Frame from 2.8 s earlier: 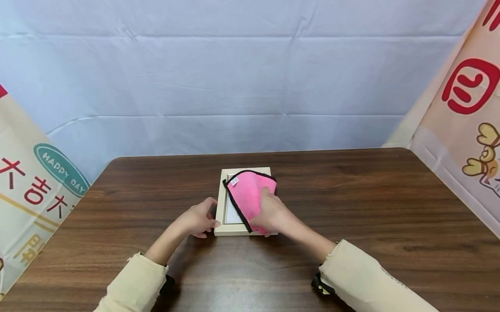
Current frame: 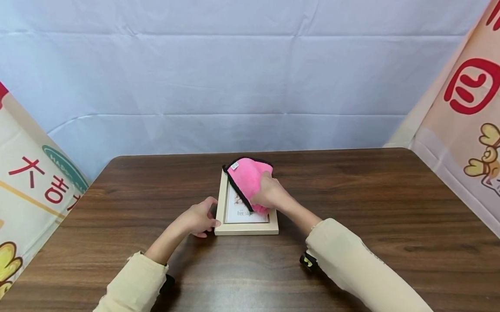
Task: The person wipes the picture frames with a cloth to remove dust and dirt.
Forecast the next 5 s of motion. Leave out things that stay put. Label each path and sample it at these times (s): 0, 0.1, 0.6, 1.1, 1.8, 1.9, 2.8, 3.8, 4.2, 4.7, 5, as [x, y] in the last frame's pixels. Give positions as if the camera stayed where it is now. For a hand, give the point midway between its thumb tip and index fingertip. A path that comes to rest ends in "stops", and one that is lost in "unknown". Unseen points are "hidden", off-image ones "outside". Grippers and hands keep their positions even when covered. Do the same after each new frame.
pink cloth with black trim: [251, 180] [250, 183] [251, 192] [250, 197] [252, 178] [252, 177] [251, 190] [284, 194] [282, 201] [282, 190] [280, 181]
right hand: [263, 192] [263, 195] [265, 206] [265, 210] [264, 188] [264, 187] [265, 201] [298, 204] [296, 215] [293, 203] [290, 194]

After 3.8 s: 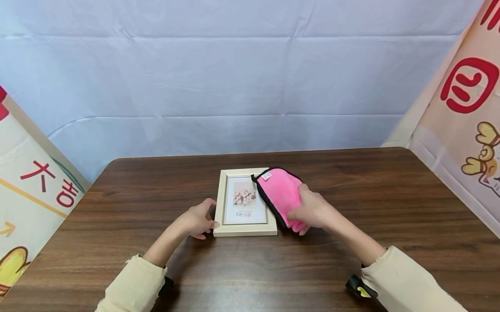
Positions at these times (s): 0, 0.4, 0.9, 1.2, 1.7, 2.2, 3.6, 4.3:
pink cloth with black trim: [283, 195] [281, 202] [280, 191] [278, 182] [279, 183] [281, 199] [299, 192] [299, 194]
right hand: [297, 205] [295, 215] [291, 203] [289, 195] [289, 196] [293, 212] [306, 205] [322, 187]

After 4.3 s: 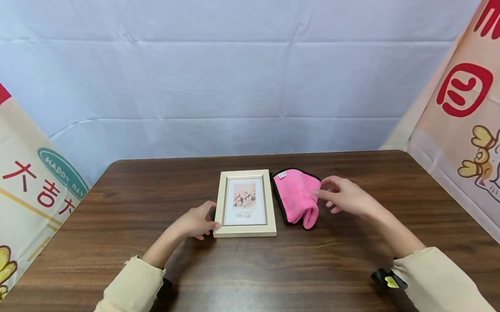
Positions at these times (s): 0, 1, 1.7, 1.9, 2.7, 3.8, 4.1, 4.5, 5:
left hand: [225, 215] [238, 194] [281, 197] [292, 198] [314, 206] [318, 208] [320, 212] [315, 214] [310, 213]
right hand: [321, 188] [356, 188] [366, 200] [367, 195] [370, 195] [365, 200] [364, 201] stops

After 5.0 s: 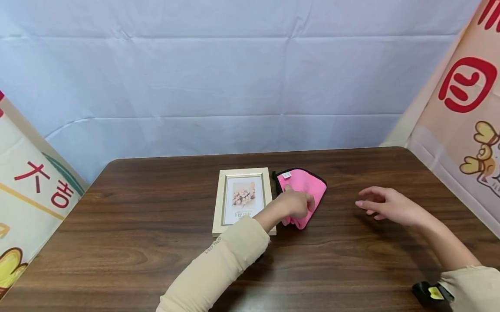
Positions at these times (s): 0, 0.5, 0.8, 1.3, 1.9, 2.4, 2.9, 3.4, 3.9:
pink cloth with black trim: [302, 195] [303, 195] [303, 194] [304, 196] [296, 182] [271, 165] [241, 161] [221, 161] [210, 168]
left hand: [311, 212] [311, 216] [306, 213] [308, 216] [301, 203] [284, 188] [254, 183] [235, 182] [224, 187]
right hand: [362, 199] [361, 198] [361, 198] [362, 199] [356, 196] [343, 194] [321, 193] [297, 195] [281, 197]

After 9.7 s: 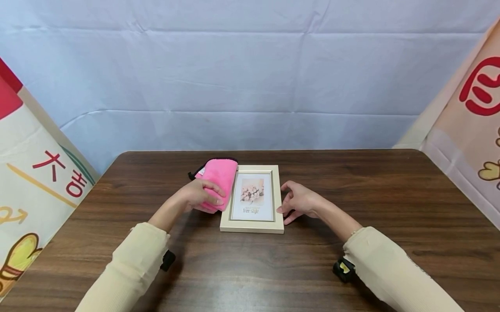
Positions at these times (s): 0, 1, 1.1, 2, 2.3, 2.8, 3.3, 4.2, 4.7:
pink cloth with black trim: [216, 183] [214, 190] [214, 193] [218, 178] [219, 172] [223, 166] [251, 163] [232, 166] [238, 169]
left hand: [229, 199] [228, 208] [227, 211] [230, 195] [231, 187] [236, 183] [261, 181] [245, 184] [252, 187]

